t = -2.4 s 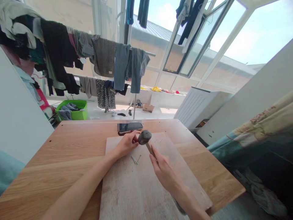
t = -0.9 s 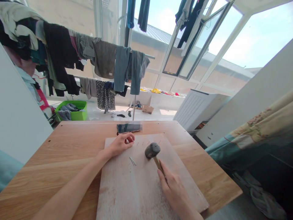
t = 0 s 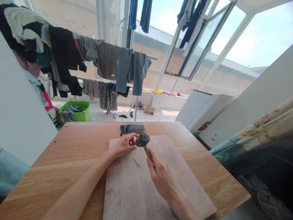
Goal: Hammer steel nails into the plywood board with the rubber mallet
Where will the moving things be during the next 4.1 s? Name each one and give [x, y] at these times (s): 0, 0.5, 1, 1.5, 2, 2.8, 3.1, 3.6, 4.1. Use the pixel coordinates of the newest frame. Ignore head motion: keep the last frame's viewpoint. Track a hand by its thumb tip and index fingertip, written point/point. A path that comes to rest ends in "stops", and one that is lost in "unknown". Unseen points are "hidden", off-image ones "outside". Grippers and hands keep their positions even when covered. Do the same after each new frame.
rubber mallet: [148, 153] [157, 166] [157, 166] [157, 167] [158, 167] [142, 153] [144, 154] [156, 167] [156, 167]
steel nail: [136, 162] [136, 162] [137, 151] [132, 143] [133, 145] stops
steel nail: [138, 163] [138, 163] [138, 163] [138, 163] [138, 163] [138, 163] [138, 163] [138, 163] [130, 149]
left hand: [135, 146]/[139, 139] [132, 159]/[135, 156] [134, 157]/[137, 156] [132, 145]/[133, 145] [132, 147]/[132, 147] [132, 146]/[133, 141] [132, 147]/[134, 141] [132, 162]/[136, 163] [128, 152]/[132, 152]
right hand: [149, 158]/[146, 150] [160, 174]/[157, 163] [160, 174]/[157, 162] [161, 173]/[158, 162] [160, 174]/[157, 163] [144, 159]/[141, 150] [146, 161]/[142, 151] [159, 175]/[156, 163] [158, 176]/[155, 163]

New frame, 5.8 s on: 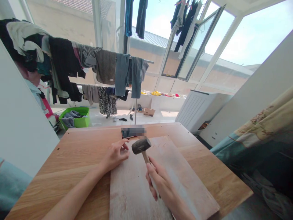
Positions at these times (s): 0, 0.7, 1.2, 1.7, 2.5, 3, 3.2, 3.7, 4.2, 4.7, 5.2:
rubber mallet: [147, 161] [175, 170] stops
plywood board: [154, 176] [152, 179] [181, 173] [197, 170] [157, 175] stops
left hand: [127, 152]/[130, 143] [111, 192]/[115, 174] [160, 213]/[166, 188] [181, 194]/[181, 180] [125, 172]/[130, 166] [135, 147]/[135, 143] [133, 148]/[135, 145] [133, 149]/[132, 148] [131, 149]/[131, 150] [134, 145]/[134, 147] [136, 147]/[137, 148]
right hand: [146, 163]/[143, 161] [185, 200]/[181, 182] [220, 186]/[212, 175] unknown

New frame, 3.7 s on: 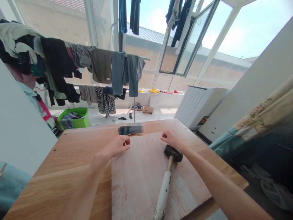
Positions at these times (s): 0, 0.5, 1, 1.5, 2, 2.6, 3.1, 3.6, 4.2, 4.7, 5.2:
left hand: [129, 147]/[129, 146] [128, 147]/[128, 148] [131, 143]/[131, 145] [132, 145]/[134, 146] [135, 141]/[136, 142] [136, 143]/[137, 145] [138, 144]/[139, 145] [142, 142]/[143, 143] [142, 143]/[144, 143] [148, 142]/[148, 144] [149, 141]/[151, 144]

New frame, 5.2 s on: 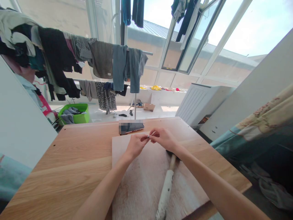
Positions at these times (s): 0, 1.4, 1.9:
steel nail: [151, 136] [154, 138] [152, 143]
left hand: [151, 138]/[153, 141] [144, 139]/[147, 138] [147, 144]/[149, 143]
right hand: [150, 137]/[148, 138] [152, 138]/[152, 134] [152, 141]/[153, 145]

